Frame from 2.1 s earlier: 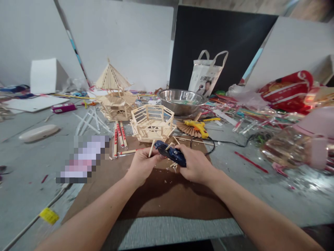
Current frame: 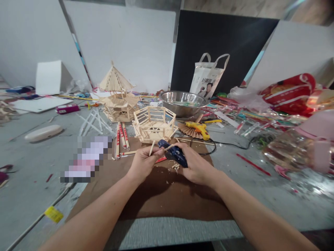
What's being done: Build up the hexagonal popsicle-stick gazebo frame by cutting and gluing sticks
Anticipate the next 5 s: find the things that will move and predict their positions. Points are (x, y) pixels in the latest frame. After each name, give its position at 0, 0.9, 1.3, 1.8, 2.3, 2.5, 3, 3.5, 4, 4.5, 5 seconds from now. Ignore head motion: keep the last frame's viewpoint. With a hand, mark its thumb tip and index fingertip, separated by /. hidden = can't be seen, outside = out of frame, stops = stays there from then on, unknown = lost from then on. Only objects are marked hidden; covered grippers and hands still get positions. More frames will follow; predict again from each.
dark blue cutting shears: (174, 153) (222, 138) (224, 144) stops
medium-length wooden stick: (152, 148) (155, 148) (157, 149) (161, 151) (169, 159) (170, 159) (162, 156) (160, 148) (155, 152) (142, 135) (145, 129)
left hand: (165, 152)/(165, 156) (162, 150)/(162, 156) (163, 152)/(163, 158) (167, 156)/(172, 157) (162, 161)/(162, 164) (162, 162)/(161, 166) (165, 159)/(165, 163) (162, 148)/(164, 154) (154, 143)/(151, 145) (146, 128)/(145, 130) (148, 124)/(148, 126)
right hand: (182, 167)/(172, 147) (213, 140)/(228, 138) (217, 137)/(228, 135) (170, 159)/(166, 154) (171, 160)/(168, 159) (172, 160)/(170, 160) (173, 157)/(171, 157) (175, 150)/(174, 150) (176, 149)/(176, 150) (175, 151)/(176, 152) (175, 153)/(176, 155)

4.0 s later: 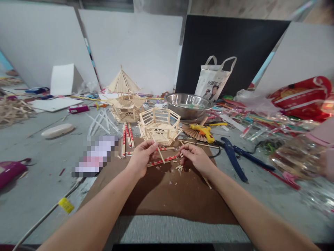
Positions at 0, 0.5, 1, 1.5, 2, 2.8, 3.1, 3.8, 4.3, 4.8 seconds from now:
yellow hot glue gun: (205, 131) (205, 131) (205, 131) (205, 131) (205, 131) (205, 131) (205, 131) (202, 129) (211, 121) (204, 137)
medium-length wooden stick: (160, 152) (147, 135) (150, 130) (150, 131) (150, 131) (164, 155) (165, 159) (167, 159) (165, 158) (164, 156)
short wooden stick piece: hidden hidden hidden hidden hidden hidden (192, 171) (189, 178) stops
left hand: (159, 143)/(155, 145) (151, 129)/(151, 131) (153, 125)/(154, 127) (153, 127)/(154, 128) (155, 125)/(154, 128) (169, 147)/(167, 150) (171, 151)/(169, 156) (173, 151)/(172, 155) (172, 150)/(171, 155) (170, 147)/(168, 153)
right hand: (180, 150)/(180, 151) (179, 152)/(180, 153) (179, 154)/(180, 157) (179, 155)/(179, 157) (179, 155)/(178, 157) (178, 175)/(175, 173) (191, 172)/(188, 172) (205, 130)/(209, 131) (215, 124)/(215, 123) (200, 146)/(197, 143)

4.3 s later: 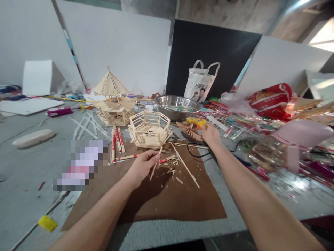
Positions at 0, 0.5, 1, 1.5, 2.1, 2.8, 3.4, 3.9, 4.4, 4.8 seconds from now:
yellow hot glue gun: (199, 123) (192, 141) (186, 147) (184, 149) (184, 150) (185, 148) (187, 147) (191, 138) (193, 134) (194, 137)
left hand: (163, 155)/(162, 159) (160, 152)/(159, 157) (157, 151)/(158, 153) (157, 151)/(158, 153) (158, 151)/(158, 153) (158, 151)/(158, 154) (160, 152)/(159, 156) (160, 152)/(159, 155) (160, 152)/(158, 156) (162, 154)/(160, 156)
right hand: (202, 126)/(202, 125) (189, 149)/(186, 146) (182, 154)/(181, 152) (181, 157)/(178, 152) (181, 158)/(179, 154) (182, 156)/(181, 153) (183, 153)/(182, 152) unknown

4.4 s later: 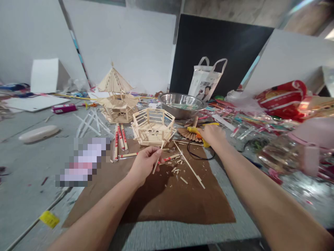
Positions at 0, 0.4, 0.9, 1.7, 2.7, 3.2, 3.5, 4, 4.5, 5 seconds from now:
yellow hot glue gun: (198, 132) (201, 135) (201, 135) (201, 135) (201, 135) (201, 135) (201, 133) (201, 133) (201, 125) (191, 147)
medium-length wooden stick: (158, 158) (160, 159) (163, 160) (164, 162) (165, 163) (162, 157) (159, 155) (159, 153) (156, 151) (155, 152)
short wooden stick piece: hidden (180, 142) (173, 146) (169, 149) (168, 150) (163, 144) (163, 143) (156, 141) (153, 139) hidden
left hand: (164, 149)/(162, 154) (166, 152)/(164, 154) (168, 155)/(166, 157) (169, 156)/(166, 159) (171, 157)/(167, 161) (167, 153)/(163, 155) (164, 150)/(161, 154) (160, 148)/(157, 151) (158, 146)/(155, 149) (157, 145)/(153, 149)
right hand: (198, 129)/(204, 131) (181, 143)/(182, 144) (173, 145)/(174, 146) (169, 149)/(170, 150) (169, 150)/(171, 151) (179, 140)/(176, 142) (204, 136)/(208, 134) (210, 137)/(211, 137) (206, 135)/(202, 134) (189, 159)/(186, 154)

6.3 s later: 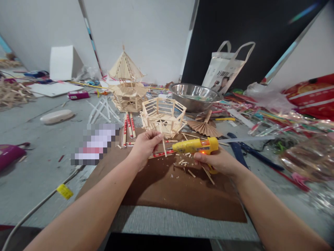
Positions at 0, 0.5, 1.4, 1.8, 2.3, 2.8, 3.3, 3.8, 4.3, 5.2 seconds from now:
yellow hot glue gun: (198, 146) (199, 147) (199, 148) (212, 135) (224, 122) (211, 125) stops
medium-length wooden stick: (163, 142) (163, 142) (163, 142) (163, 142) (163, 140) (164, 142) (165, 143) (168, 146) stops
short wooden stick piece: (192, 174) (192, 174) (192, 174) (192, 174) (192, 174) (192, 174) (192, 173) (179, 153) (173, 158) (172, 159)
left hand: (166, 135)/(161, 138) (166, 134)/(161, 138) (166, 135)/(161, 138) (166, 134)/(161, 138) (165, 134)/(161, 138) (165, 135)/(162, 139) (167, 137)/(164, 140) (170, 139)/(166, 143) (172, 140)/(167, 143) (173, 141)/(169, 144)

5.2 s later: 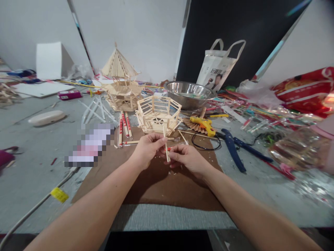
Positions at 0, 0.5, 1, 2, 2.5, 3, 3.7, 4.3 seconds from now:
medium-length wooden stick: (166, 145) (166, 145) (166, 145) (166, 144) (164, 142) (162, 133) (156, 118) (154, 118)
left hand: (169, 138)/(165, 141) (169, 138)/(165, 141) (168, 138)/(165, 141) (168, 138)/(164, 141) (166, 135)/(161, 139) (163, 130)/(160, 136) (158, 122)/(155, 122) (156, 119)/(154, 124)
right hand: (167, 154)/(168, 155) (167, 154)/(169, 155) (167, 154)/(170, 155) (168, 152)/(170, 154) (167, 155)/(169, 150) (166, 137)/(166, 140) (161, 115)/(162, 119) (160, 116)/(162, 119)

